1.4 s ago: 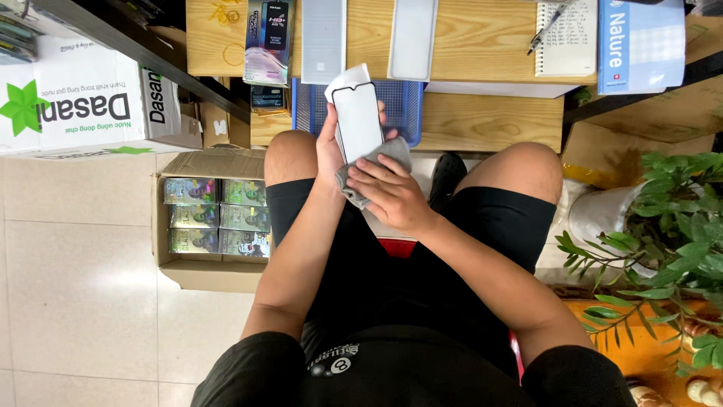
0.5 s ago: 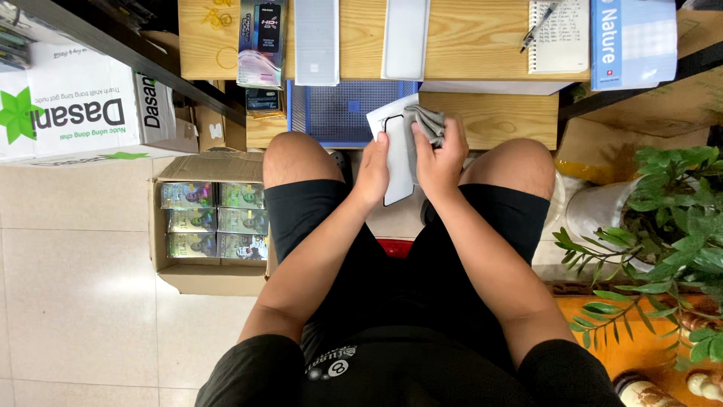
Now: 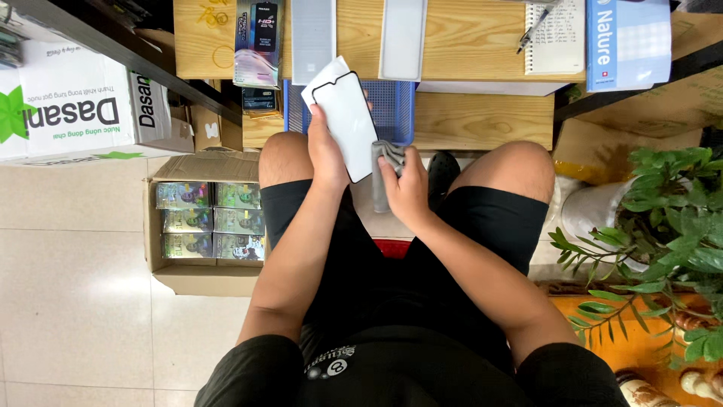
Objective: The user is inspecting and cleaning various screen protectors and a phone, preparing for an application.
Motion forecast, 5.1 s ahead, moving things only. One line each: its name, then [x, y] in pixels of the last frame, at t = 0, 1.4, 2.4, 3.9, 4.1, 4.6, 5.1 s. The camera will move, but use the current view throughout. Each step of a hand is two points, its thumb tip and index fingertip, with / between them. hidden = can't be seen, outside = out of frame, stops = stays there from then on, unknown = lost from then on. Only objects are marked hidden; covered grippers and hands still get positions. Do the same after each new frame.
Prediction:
gray cleaning cloth: [386, 167] [361, 182] [400, 141] [395, 141] [373, 164] [391, 167] [417, 152]
black-bordered white screen protector: [347, 127] [366, 141] [392, 168] [391, 167] [378, 149] [345, 127] [360, 144]
white sleeve with handwriting: [338, 109] [362, 122] [395, 148] [396, 146] [375, 129] [339, 106] [357, 120]
left hand: [316, 97]/[353, 93] [346, 114]/[379, 114] [383, 132]/[408, 140] [383, 133]/[394, 135] [357, 117]/[394, 117] [306, 99]/[365, 95] [320, 104]/[384, 108]
right hand: [382, 158]/[397, 158] [363, 174]/[363, 173] [399, 128]/[418, 142] [397, 135]/[404, 134] [380, 157]/[380, 157] [392, 158]/[400, 163] [426, 127]/[426, 130]

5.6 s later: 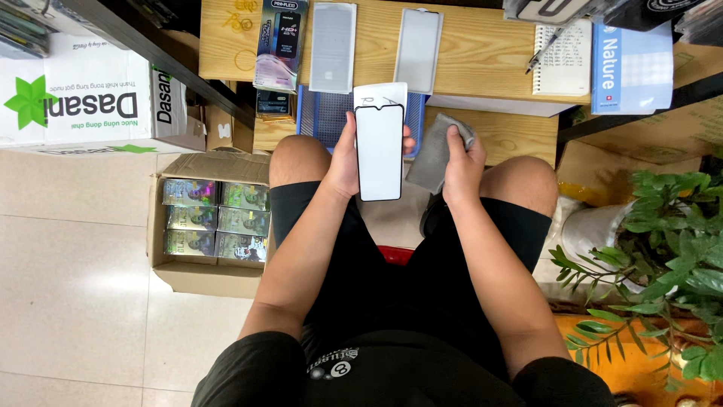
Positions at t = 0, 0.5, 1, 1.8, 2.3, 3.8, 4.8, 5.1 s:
gray cleaning cloth: [436, 154] [444, 138] [393, 150] [424, 161] [406, 145] hidden hidden hidden
black-bordered white screen protector: [380, 153] [387, 158] [377, 144] [390, 164] [388, 154] [436, 146] [465, 140] [458, 134]
white sleeve with handwriting: [380, 131] [388, 136] [375, 127] [392, 142] [378, 133] [375, 149] [394, 148] [395, 151]
left hand: [347, 111]/[403, 125] [363, 114]/[412, 128] [352, 113]/[394, 116] [364, 119]/[416, 131] [372, 121]/[389, 117] [367, 143]/[406, 128] [396, 139]/[388, 131] [395, 137]/[389, 143]
right hand: [446, 128]/[446, 129] [459, 131]/[458, 130] [359, 182]/[357, 164] [432, 130]/[424, 142] [393, 158]/[427, 120] [465, 157]/[415, 130] [496, 158]/[448, 124] [481, 153]/[442, 120]

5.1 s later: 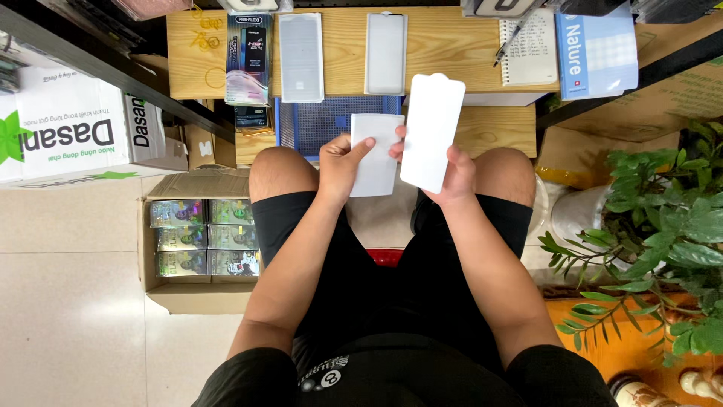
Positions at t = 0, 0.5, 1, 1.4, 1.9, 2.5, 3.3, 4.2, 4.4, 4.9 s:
gray cleaning cloth: hidden hidden [363, 144] [360, 145] [365, 145] [357, 133] [360, 127] hidden hidden hidden
black-bordered white screen protector: [432, 133] [454, 117] [467, 112] [469, 113] [448, 119] [393, 120] [399, 125] [365, 140] [356, 136] [368, 141]
white sleeve with handwriting: [374, 155] [381, 158] [393, 150] [392, 152] [396, 158] [386, 160] [387, 161] [366, 144] [357, 140] [368, 144]
left hand: [373, 141]/[368, 147] [378, 146]/[374, 152] [396, 153]/[395, 154] [389, 154]/[392, 156] [399, 160]/[400, 158] [390, 151]/[385, 148] [377, 149]/[382, 147] [341, 122]/[351, 130] [329, 114]/[340, 124] [344, 122]/[353, 131]
right hand: [455, 151]/[415, 121] [475, 125]/[447, 100] [473, 113]/[495, 99] [479, 114]/[498, 104] [419, 131]/[488, 105] [417, 141]/[417, 136] [420, 140]/[420, 134] [390, 155]/[388, 152] [418, 138]/[407, 121] [396, 147]/[403, 144]

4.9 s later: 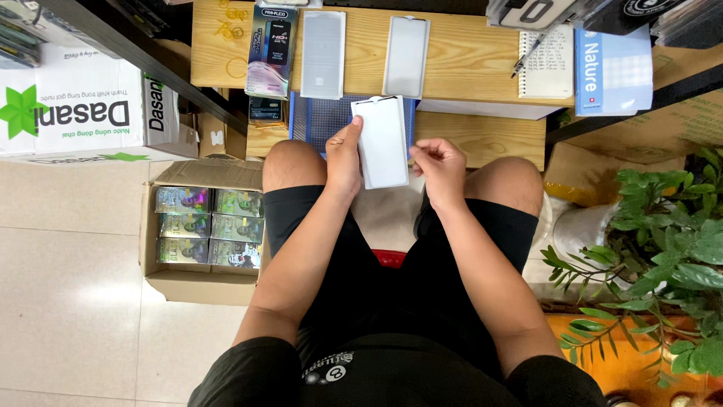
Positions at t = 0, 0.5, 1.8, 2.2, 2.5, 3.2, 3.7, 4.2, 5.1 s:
gray cleaning cloth: hidden hidden [384, 156] [387, 162] [386, 165] [390, 164] [424, 156] [417, 148] [423, 231]
black-bordered white screen protector: [382, 140] [377, 138] [407, 54] stops
white sleeve with handwriting: [382, 144] [377, 141] [407, 56] stops
plain white sleeve: [323, 54] [323, 54] [323, 54] [323, 54] [323, 54] [323, 54] [321, 52] [354, 69] [372, 201]
left hand: [360, 120]/[368, 130] [354, 114]/[365, 123] [382, 132]/[387, 129] [383, 134]/[389, 129] [382, 137]/[388, 133] [372, 151]/[380, 132] [320, 78]/[308, 101] [346, 115]/[339, 115] [370, 190]/[384, 149]
right hand: [409, 149]/[417, 146] [393, 162]/[395, 166] [434, 104]/[443, 92] [490, 374]/[511, 375] unknown

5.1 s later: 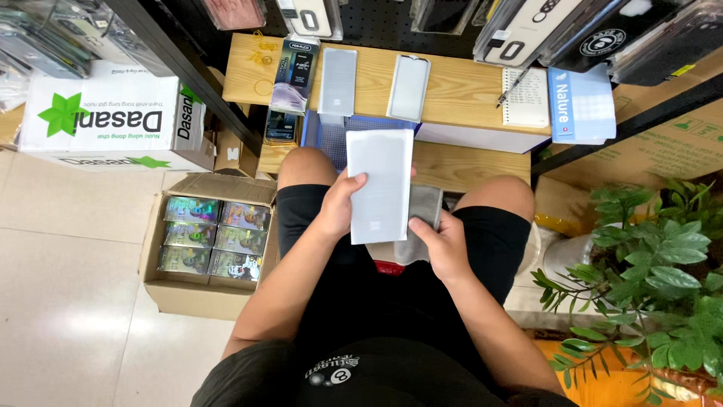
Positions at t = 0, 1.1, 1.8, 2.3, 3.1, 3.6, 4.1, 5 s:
gray cleaning cloth: [421, 220] [403, 254] [439, 170] [532, 112] [472, 173] [383, 243] [407, 220] [435, 182]
plain white sleeve: [380, 185] [384, 207] [407, 249] [396, 264] [389, 234] [364, 209] [375, 222] [393, 232]
glossy black screen protector: hidden [383, 198] [410, 241] [466, 169] [397, 228] [376, 199] [386, 214] [404, 222]
left hand: [380, 166]/[391, 144] [351, 190]/[411, 203] [388, 215]/[436, 239] [383, 239]/[424, 248] [373, 203]/[423, 224] [349, 184]/[398, 186] [368, 204]/[396, 199] [396, 215]/[408, 195]
right hand: [404, 218]/[410, 222] [386, 254]/[399, 248] [426, 193]/[436, 172] [505, 127]/[519, 107] [465, 173]/[472, 180] [373, 261]/[356, 247] [412, 203]/[422, 203] [438, 175]/[445, 179]

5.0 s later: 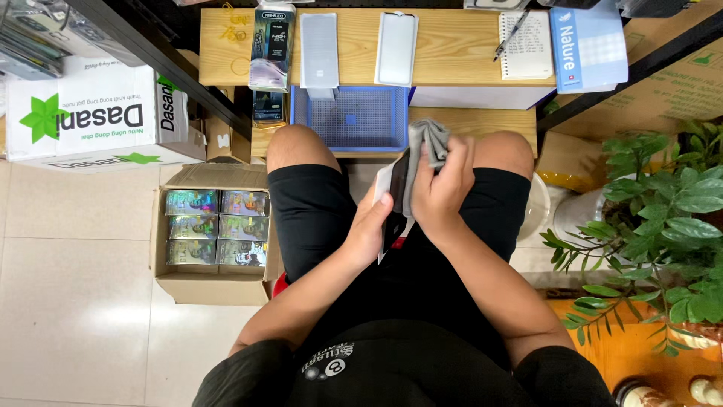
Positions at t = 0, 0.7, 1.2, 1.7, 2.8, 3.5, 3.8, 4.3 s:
gray cleaning cloth: [426, 153] [369, 203] [410, 154] [360, 217] [385, 164] [394, 225] [407, 165] [385, 185]
plain white sleeve: [387, 209] [362, 183] [387, 211] [371, 189] [368, 203] [338, 174] [378, 204] [367, 191]
glossy black screen protector: [399, 198] [373, 173] [394, 204] [378, 183] [378, 198] [347, 168] [387, 203] [372, 193]
left hand: [389, 191]/[401, 169] [356, 164]/[386, 154] [384, 188]/[398, 173] [351, 160]/[397, 168] [356, 177]/[385, 169] [322, 155]/[363, 141] [364, 180]/[400, 179] [338, 175]/[381, 176]
right hand: [428, 145]/[436, 148] [389, 203]/[377, 193] [431, 147]/[419, 143] [376, 212]/[362, 208] [379, 188]/[378, 163] [404, 217]/[403, 212] [399, 184]/[398, 164] [362, 218]/[346, 201]

